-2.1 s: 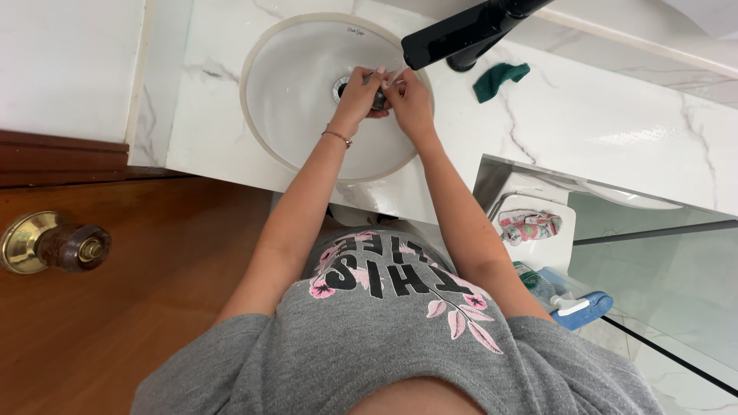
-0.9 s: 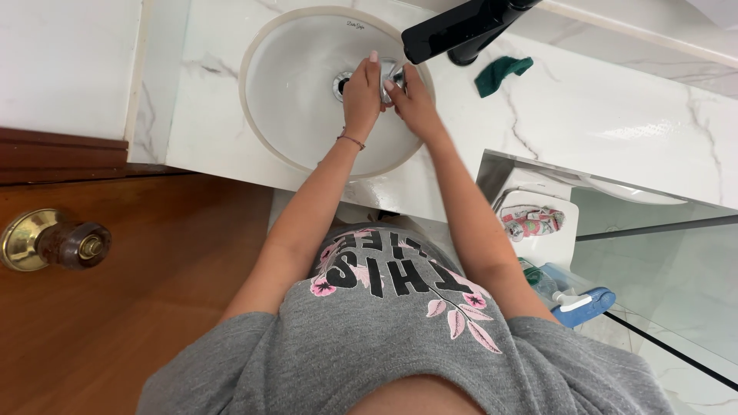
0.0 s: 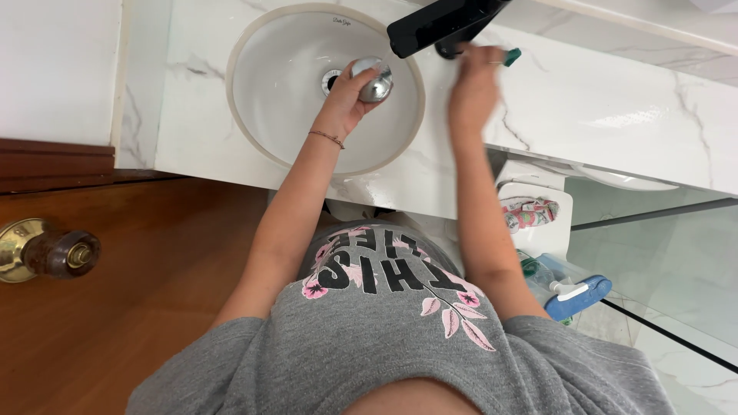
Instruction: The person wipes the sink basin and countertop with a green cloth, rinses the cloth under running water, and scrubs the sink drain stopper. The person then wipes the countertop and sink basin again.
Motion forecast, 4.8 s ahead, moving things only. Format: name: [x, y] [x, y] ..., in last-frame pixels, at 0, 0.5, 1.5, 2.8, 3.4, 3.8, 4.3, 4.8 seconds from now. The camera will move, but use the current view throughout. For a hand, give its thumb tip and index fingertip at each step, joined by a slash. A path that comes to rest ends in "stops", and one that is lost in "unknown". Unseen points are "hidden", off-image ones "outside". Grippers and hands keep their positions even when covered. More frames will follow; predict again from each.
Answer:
green cloth: [509, 56] [380, 78] [317, 51] [516, 46] [526, 59] stops
chrome drain stopper: [372, 81] [372, 90] [318, 84] [390, 82] [388, 79] [340, 71] [348, 70] [393, 74]
left hand: [375, 69]/[375, 61] [363, 66]/[382, 64] [309, 59]/[328, 57] [395, 64]/[394, 59] [380, 53]/[390, 60] [340, 63]/[335, 53] [351, 68]/[350, 53] [397, 72]/[395, 60]
right hand: [467, 62]/[465, 45] [378, 102]/[374, 85] [317, 78]/[316, 72] [509, 51]/[511, 60] [446, 82]/[451, 73] [373, 42]/[361, 54] [376, 63]/[373, 66] [413, 68]/[419, 70]

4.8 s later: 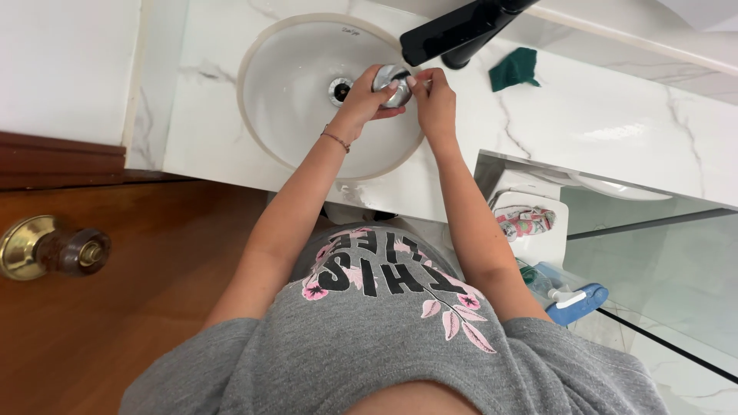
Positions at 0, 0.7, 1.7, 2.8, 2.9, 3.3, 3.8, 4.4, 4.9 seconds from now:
chrome drain stopper: [392, 85] [495, 67] [499, 66] [373, 103] [361, 99] [342, 98] stops
left hand: [397, 84]/[394, 71] [393, 95]/[399, 96] [457, 116]/[457, 111] [377, 88]/[377, 69] [363, 83]/[365, 66] [343, 88]/[338, 80] [346, 89]/[352, 82] [336, 82]/[347, 79] [342, 82]/[351, 81]
right hand: [412, 80]/[418, 82] [495, 77]/[498, 81] [503, 51]/[505, 54] [457, 44]/[495, 4] [396, 98]/[396, 75] [354, 91]/[355, 91] [360, 90]/[360, 89] [358, 104]/[356, 85] [348, 114]/[350, 96]

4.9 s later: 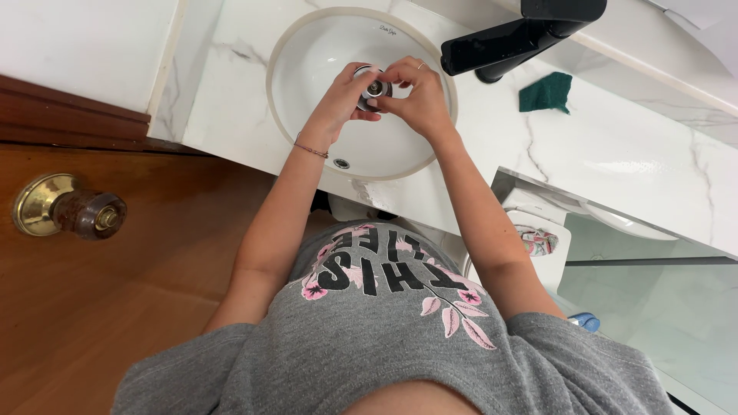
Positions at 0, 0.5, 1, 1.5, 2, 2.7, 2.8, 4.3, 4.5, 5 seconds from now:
green cloth: [545, 93] [545, 93] [545, 93] [545, 93] [545, 93] [545, 93] [545, 93] [428, 93] [425, 82] [416, 52]
chrome drain stopper: [372, 89] [374, 88] [372, 81] [373, 77] [373, 78] [373, 85] [380, 93] [523, 60] stops
black faucet lever: [563, 9] [563, 9] [563, 9] [563, 9] [563, 9] hidden hidden outside outside outside
left hand: [374, 70]/[380, 71] [371, 71]/[382, 69] [362, 68]/[372, 62] [361, 65]/[373, 63] [366, 70]/[378, 60] [365, 65]/[373, 77] [371, 70]/[371, 96] outside outside [503, 22]/outside
right hand: [374, 102]/[378, 85] [384, 83]/[385, 84] [388, 84]/[388, 91] [385, 87]/[387, 94] [379, 83]/[381, 70] [388, 76]/[383, 89] [400, 91]/[393, 95] [439, 89]/[435, 77] [427, 72]/[421, 57] [409, 66]/[399, 64]

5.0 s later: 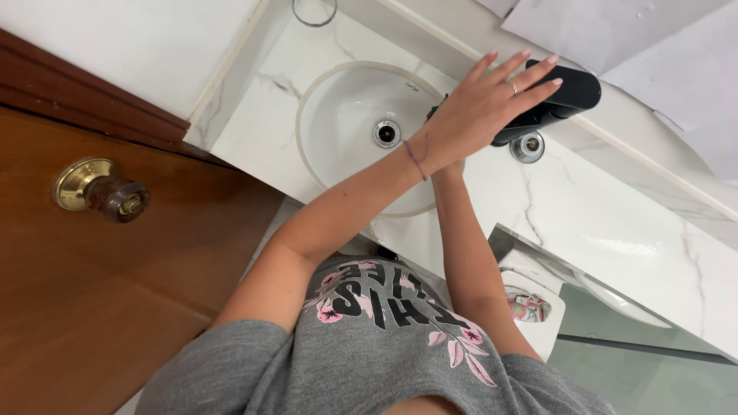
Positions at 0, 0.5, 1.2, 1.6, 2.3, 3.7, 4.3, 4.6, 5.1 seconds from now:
green cloth: [434, 113] [396, 130] outside [315, 28] outside [304, 70] [243, 185] [313, 58] [318, 175]
black faucet lever: [567, 88] [605, 94] stops
left hand: [513, 104]/[556, 81] [364, 148]/[381, 128] [285, 127]/[295, 109] [280, 117]/[288, 99] [269, 97]/[273, 75] [281, 235]/[288, 215] [261, 238]/[269, 232] [251, 248]/[253, 225] [282, 194]/[253, 166]
right hand: [424, 122]/[416, 118] [384, 128]/[398, 125] outside [323, 16]/[326, 15] outside [314, 75]/[311, 59] [258, 188]/[251, 176] [322, 69]/[316, 60] [330, 180]/[316, 179]

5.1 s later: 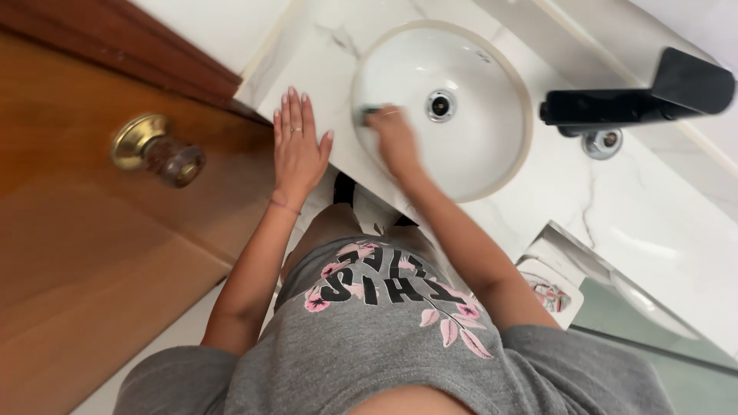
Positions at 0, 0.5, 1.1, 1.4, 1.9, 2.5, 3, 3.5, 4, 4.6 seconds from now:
green cloth: [369, 115] [493, 149] [561, 153] [513, 181] [473, 107] [490, 124] [444, 125] [446, 137] [427, 78] [454, 151]
black faucet lever: [693, 82] [693, 82] [663, 101] [680, 114] stops
left hand: [330, 131]/[306, 96] [427, 17]/outside [470, 110]/[480, 106] [490, 126]/[500, 123] [485, 104]/[480, 104] [491, 130]/[492, 126] [466, 108]/[447, 108] [451, 128]/[463, 109] [352, 115]/[359, 82] [331, 105]/[354, 63]
right hand: [379, 123]/[366, 120] [497, 149]/[500, 142] [591, 136]/[644, 99] [511, 168]/[525, 157] [482, 102]/[469, 108] [502, 140]/[504, 133] [454, 128]/[465, 116] [441, 139]/[447, 133] [421, 72]/[441, 82] [434, 162]/[441, 145]

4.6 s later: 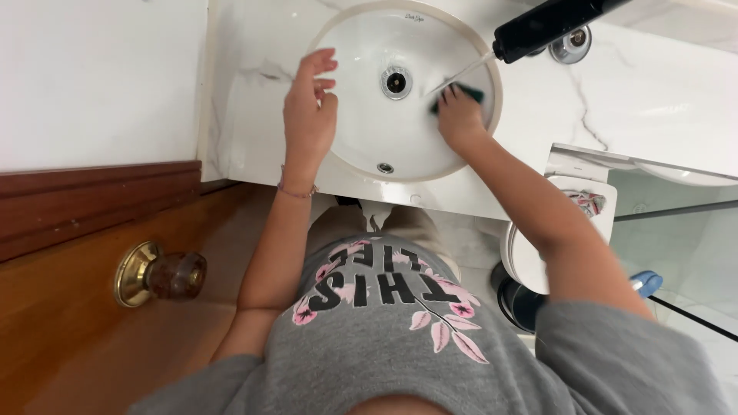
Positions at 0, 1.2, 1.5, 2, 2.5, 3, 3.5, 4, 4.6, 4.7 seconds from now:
green cloth: [459, 96] [412, 102] [449, 123] [364, 19] outside [521, 3] outside [310, 62] [485, 95] [486, 101]
left hand: [326, 105]/[332, 52] [341, 116]/[356, 84] [336, 119]/[353, 89] [330, 120]/[346, 84] [311, 124]/[326, 88] [373, 120]/[394, 94] [355, 127]/[369, 100] [313, 118]/[296, 75] [496, 84]/[483, 73] [498, 78]/[492, 76]
right hand: [443, 115]/[444, 95] [426, 115]/[402, 104] [443, 132]/[435, 126] [392, 52]/[370, 7] outside [515, 12]/[516, 4] outside [313, 92]/[296, 86] [481, 117]/[476, 117] [494, 115]/[492, 105]

